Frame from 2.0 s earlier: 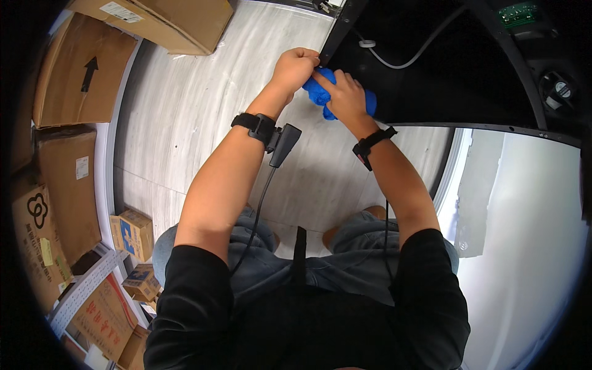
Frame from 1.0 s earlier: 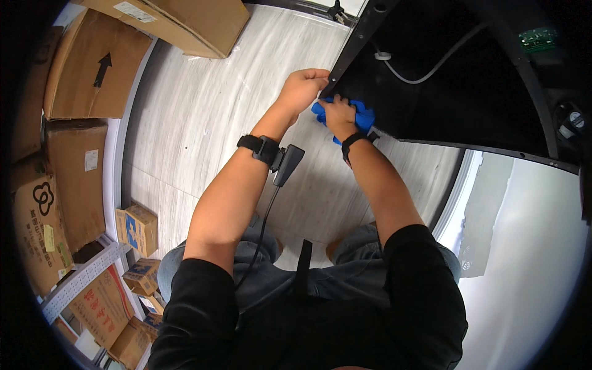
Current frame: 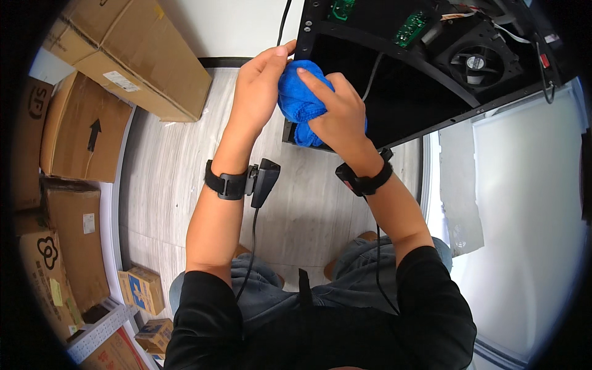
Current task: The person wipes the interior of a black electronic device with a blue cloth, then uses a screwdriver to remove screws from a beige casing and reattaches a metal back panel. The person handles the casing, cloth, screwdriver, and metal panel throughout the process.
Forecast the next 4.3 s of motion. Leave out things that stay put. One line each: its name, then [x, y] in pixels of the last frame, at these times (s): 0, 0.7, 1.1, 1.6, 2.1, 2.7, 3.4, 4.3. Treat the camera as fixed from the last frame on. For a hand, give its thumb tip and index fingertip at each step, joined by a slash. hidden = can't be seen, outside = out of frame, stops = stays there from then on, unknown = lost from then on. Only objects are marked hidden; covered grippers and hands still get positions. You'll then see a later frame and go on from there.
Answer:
blue cleaning cloth: [302, 98] [405, 102] [394, 94] [431, 118] [480, 113] [413, 140] [367, 160] [336, 161]
left hand: [283, 47]/[294, 45] [371, 72]/[369, 32] [375, 76]/[369, 37] [374, 70]/[363, 36] [384, 81]/[371, 33] [405, 124]/[406, 119] [399, 129]/[398, 135] [391, 144]/[391, 144]
right hand: [314, 109]/[303, 71] [420, 115]/[437, 82] [394, 113]/[422, 71] [440, 130]/[470, 103] [488, 127]/[520, 100] [416, 151]/[437, 127] [368, 168]/[383, 150] [342, 159]/[343, 164]

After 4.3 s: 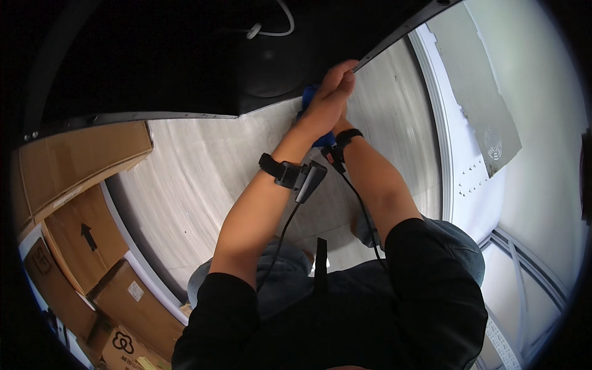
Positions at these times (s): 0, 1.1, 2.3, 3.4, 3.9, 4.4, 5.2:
blue cleaning cloth: [311, 100] [270, 108] [255, 95] [291, 81] [291, 75] [291, 50] [256, 91]
left hand: [350, 71]/[356, 63] [253, 120]/[252, 109] [271, 132]/[249, 118] [276, 125]/[259, 107] [269, 124]/[260, 107] [270, 126]/[262, 108] [275, 126]/[262, 107]
right hand: [315, 95]/[322, 99] [270, 106]/[276, 83] [256, 89]/[247, 79] [298, 85]/[300, 63] [300, 93]/[293, 69] [291, 63]/[287, 42] [240, 85]/[233, 64]

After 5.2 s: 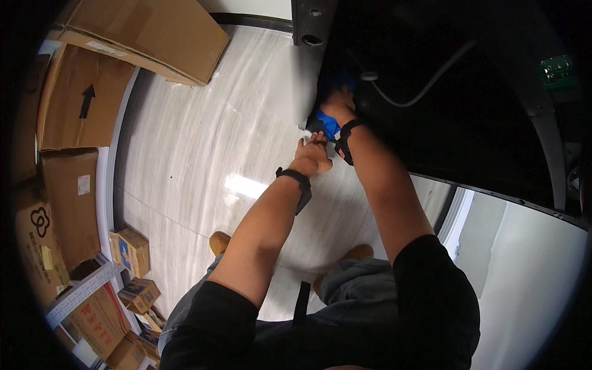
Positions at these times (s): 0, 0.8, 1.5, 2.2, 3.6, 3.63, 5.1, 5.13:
blue cleaning cloth: [329, 120] [322, 118] [356, 107] [367, 119] [338, 162] [338, 159] [354, 150] [350, 150]
left hand: [324, 160]/[323, 136] [312, 164]/[314, 144] [314, 157]/[316, 135] [310, 156]/[316, 133] [305, 151]/[316, 131] stops
right hand: [323, 105]/[331, 83] [325, 140]/[311, 124] [362, 113]/[361, 92] [362, 134]/[371, 108] [342, 169]/[341, 149] [344, 164]/[345, 145] [358, 158]/[364, 140] [354, 158]/[361, 140]

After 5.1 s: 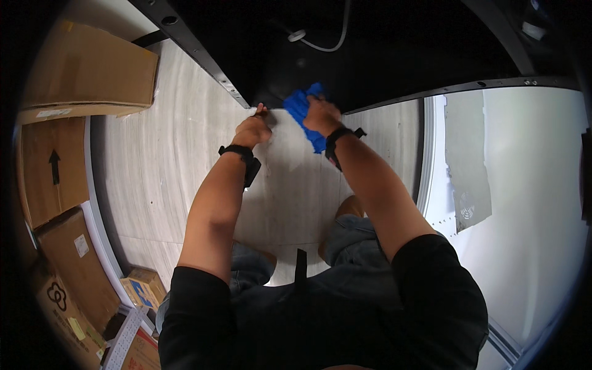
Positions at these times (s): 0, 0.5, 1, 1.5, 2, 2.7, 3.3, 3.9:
blue cleaning cloth: [303, 111] [314, 113] [316, 97] [305, 98] [267, 100] [288, 83] [270, 99] [317, 110]
right hand: [310, 117]/[311, 98] [314, 118]/[334, 98] [317, 94]/[334, 81] [306, 97]/[318, 77] [278, 111]/[262, 98] [269, 83]/[267, 76] [274, 116]/[265, 99] [320, 126]/[319, 102]

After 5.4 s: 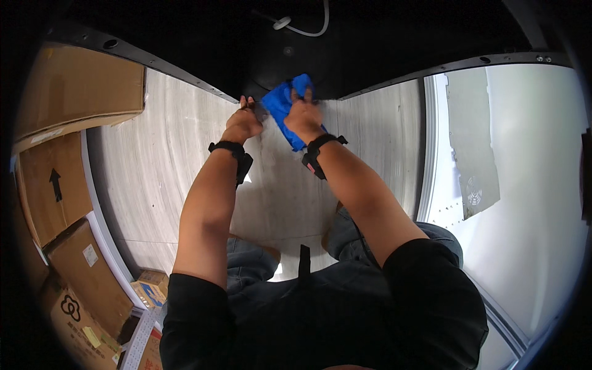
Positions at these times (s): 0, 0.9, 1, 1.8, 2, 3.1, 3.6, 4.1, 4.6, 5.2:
blue cleaning cloth: [285, 107] [287, 107] [293, 108] [265, 106] [267, 104] [270, 98] [297, 70] [301, 55] [272, 65] [277, 53]
left hand: [253, 123]/[249, 97] [251, 123]/[249, 97] [251, 123]/[249, 97] [257, 126]/[250, 110] [258, 124]/[253, 104] [258, 125]/[254, 105] [256, 126]/[250, 99] stops
right hand: [290, 115]/[297, 87] [294, 112]/[302, 83] [300, 112]/[309, 84] [269, 103]/[259, 84] [259, 88]/[251, 75] [277, 111]/[275, 85] [288, 84]/[298, 56] [301, 70]/[296, 48] [272, 85]/[264, 64] [277, 65]/[268, 50]

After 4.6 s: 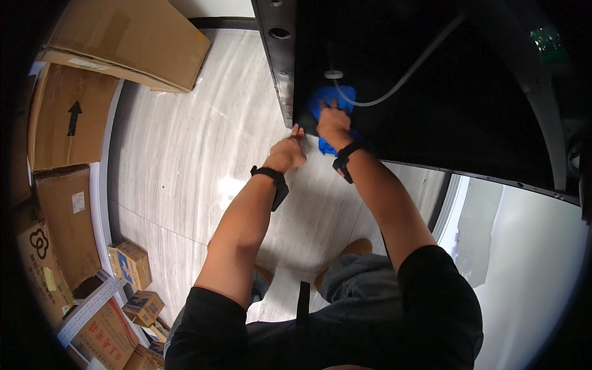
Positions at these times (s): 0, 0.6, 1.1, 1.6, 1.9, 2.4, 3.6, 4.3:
blue cleaning cloth: [331, 105] [339, 95] [355, 125] [333, 125] [339, 132] [335, 139] outside hidden
right hand: [325, 123]/[324, 101] [334, 107]/[332, 89] [351, 140]/[349, 121] [323, 137]/[324, 120] [334, 146]/[331, 127] [340, 154]/[336, 129] outside/[499, 317] unknown

